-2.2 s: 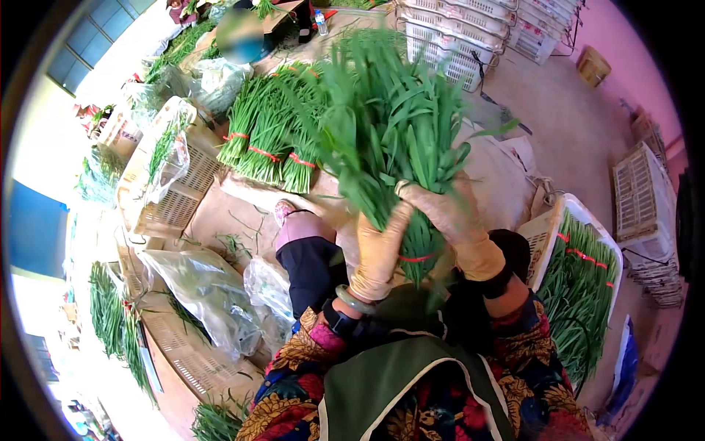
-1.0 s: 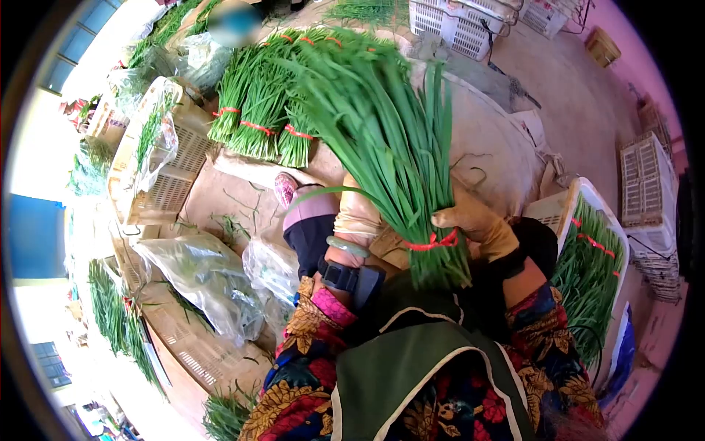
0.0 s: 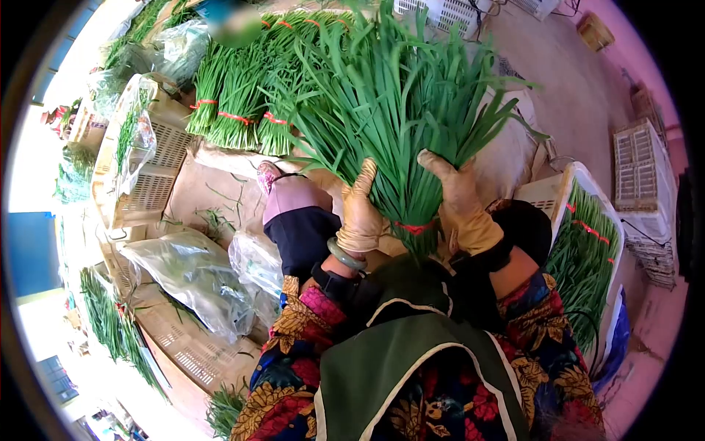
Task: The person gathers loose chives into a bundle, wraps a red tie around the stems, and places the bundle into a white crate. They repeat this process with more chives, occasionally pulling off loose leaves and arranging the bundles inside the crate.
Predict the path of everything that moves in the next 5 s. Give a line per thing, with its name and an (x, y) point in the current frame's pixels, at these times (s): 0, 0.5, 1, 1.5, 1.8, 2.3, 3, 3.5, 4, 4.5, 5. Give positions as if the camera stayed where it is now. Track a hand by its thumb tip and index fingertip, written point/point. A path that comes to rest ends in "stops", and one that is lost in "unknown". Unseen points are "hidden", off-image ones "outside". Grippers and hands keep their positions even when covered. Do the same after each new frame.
chive bundle with red tie: (402, 138) (395, 137) (381, 147) (380, 119) (392, 113) (602, 285) (559, 332) (551, 329) (550, 340) stops
left hand: (369, 160)/(375, 148) (366, 159)/(372, 144) (341, 145)/(371, 131) (371, 150)/(370, 136) (378, 157)/(379, 148) (539, 132)/(540, 112) (494, 126)/(497, 128) (532, 165)/(532, 154) (578, 328)/(597, 321) (570, 315)/(586, 310) (568, 314)/(585, 309)
right hand: (426, 160)/(425, 150) (412, 164)/(412, 146) (406, 189)/(400, 161) (411, 202)/(445, 132) (414, 205)/(443, 136) (595, 245)/(622, 202) (542, 353)/(563, 341) (533, 349)/(553, 336) (535, 351)/(551, 337) (554, 335)/(563, 328) (558, 326)/(557, 326)

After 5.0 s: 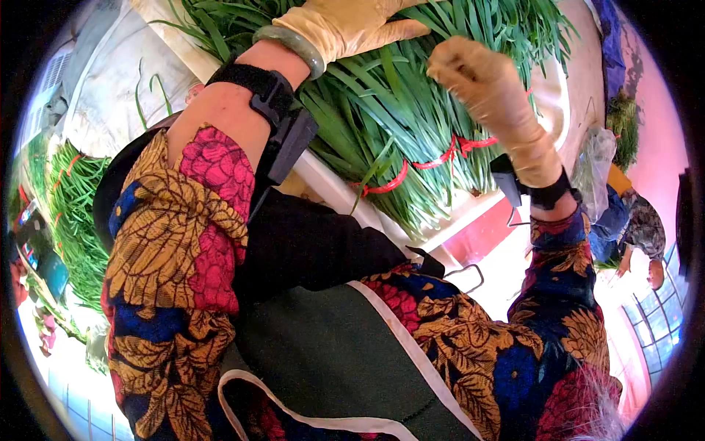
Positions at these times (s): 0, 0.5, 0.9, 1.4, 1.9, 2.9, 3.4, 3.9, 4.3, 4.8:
chive bundle with red tie: (105, 257) (105, 257) (105, 257) (105, 257) (105, 257) (105, 257) (111, 258) (90, 309) (87, 332) (95, 320)
left hand: (429, 32)/outside (420, 31)/outside (384, 33)/outside (388, 36)/outside unknown
right hand: (434, 72)/(436, 69) (563, 23)/outside (391, 31)/outside (389, 25)/outside (261, 89)/(221, 67) (132, 250)/(128, 236) (126, 275)/(126, 260) (90, 328)/(97, 312) (129, 376)/(89, 344) (92, 350)/(83, 336)

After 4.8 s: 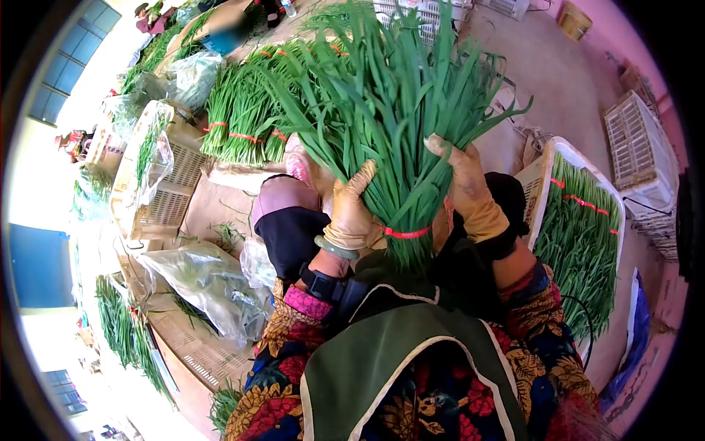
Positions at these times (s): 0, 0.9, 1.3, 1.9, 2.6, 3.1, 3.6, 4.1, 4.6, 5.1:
chive bundle with red tie: (399, 138) (360, 142) (348, 150) (374, 144) (373, 135) (375, 141) (367, 146) (360, 144) (350, 139) (341, 151)
left hand: (371, 164)/(371, 147) (334, 155)/(350, 145) (351, 165)/(347, 154) (366, 165)/(361, 156) (362, 161)/(354, 148) (363, 158)/(357, 144) (347, 157)/(350, 150) (342, 153)/(351, 148) (330, 157)/(337, 146) (302, 159)/(316, 147)
right hand: (433, 142)/(427, 129) (382, 189)/(377, 178) (365, 191)/(371, 167) (382, 151)/(385, 141) (393, 132)/(390, 121) (393, 125)/(392, 120) (362, 151)/(361, 139) (372, 146)/(378, 141) (378, 174)/(384, 118) (362, 193)/(355, 165)

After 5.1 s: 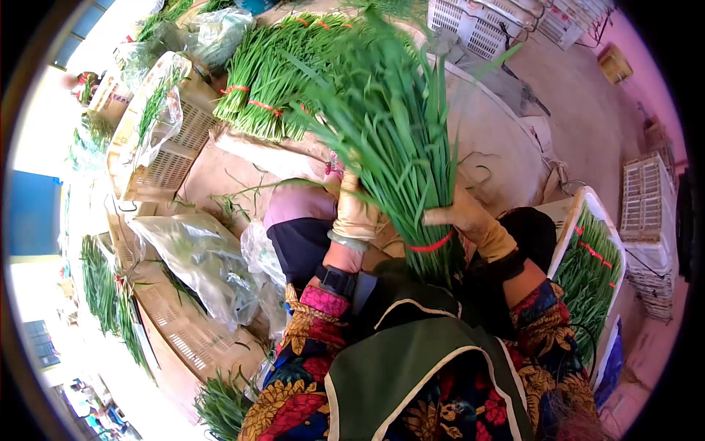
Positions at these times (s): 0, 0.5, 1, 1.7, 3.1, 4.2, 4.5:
chive bundle with red tie: (399, 160) (402, 148) (433, 148) (408, 155) (419, 162) (404, 151) (398, 156)
left hand: (352, 159)/(367, 147) (406, 174)/(403, 165) (419, 184)/(416, 171) (406, 179)/(406, 169) (409, 178)/(415, 171) (377, 167)/(392, 155) (408, 170)/(399, 158)
right hand: (423, 220)/(413, 181) (415, 190)/(422, 159) (451, 154)/(453, 138) (440, 169)/(448, 154) (440, 163)/(444, 137) (423, 162)/(434, 150) (408, 178)/(423, 152)

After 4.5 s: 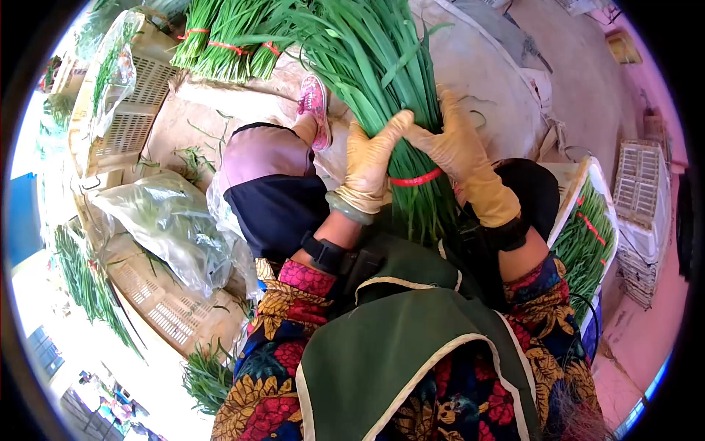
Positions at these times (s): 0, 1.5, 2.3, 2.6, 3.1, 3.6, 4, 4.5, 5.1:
chive bundle with red tie: (388, 94) (397, 107) (404, 112) (398, 107) (389, 108) (387, 109) (396, 111) (397, 114) (391, 113)
left hand: (401, 113)/(389, 97) (385, 114)/(393, 107) (400, 119)/(401, 113) (389, 113)/(393, 111) (383, 118)/(382, 112) (373, 110)/(379, 110) (389, 116)/(384, 113) (389, 116)/(385, 111) (375, 112)/(386, 110)
right hand: (401, 123)/(420, 91) (423, 118)/(410, 97) (415, 132)/(421, 114) (422, 128)/(422, 113) (410, 139)/(409, 133) (429, 143)/(414, 130) (420, 126)/(407, 122) (416, 130)/(408, 126) (426, 163)/(423, 153)

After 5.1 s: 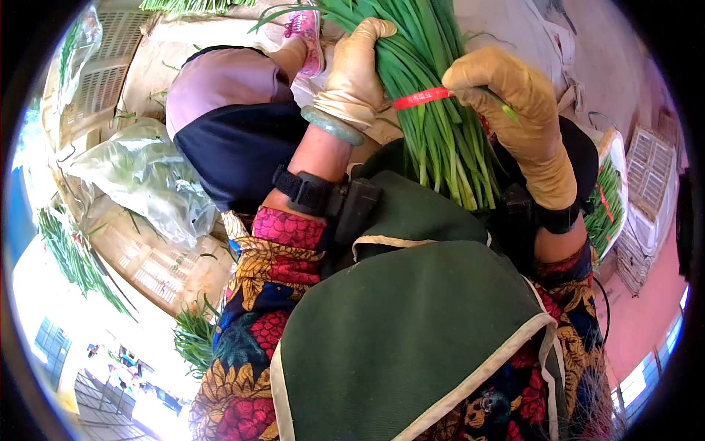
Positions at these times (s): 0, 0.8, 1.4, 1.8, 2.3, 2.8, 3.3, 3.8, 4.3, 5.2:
chive bundle with red tie: (405, 28) (409, 30) (413, 17) (403, 9) (392, 15) (397, 22) (415, 34) (415, 41) (411, 23) outside
single chive leaf: hidden hidden hidden hidden (446, 5) (454, 10) (484, 27) (545, 56) (589, 91) (606, 126)
left hand: (385, 24)/(398, 25) (385, 27)/(398, 25) (404, 32)/(401, 23) (404, 28)/(392, 7) (368, 9)/(382, 14) (371, 18)/(383, 21) (386, 25)/(404, 26) (397, 38)/(423, 41) (369, 23)/(372, 20) (385, 5)/(400, 7)
right hand: (458, 91)/(456, 77) (489, 79)/(484, 70) (416, 40)/(427, 26) (415, 37)/(430, 29) (430, 27)/(426, 21) (443, 19)/(438, 14) (486, 34)/(480, 31) (562, 56)/(547, 33) (573, 101)/(560, 95) (566, 147)/(549, 139)

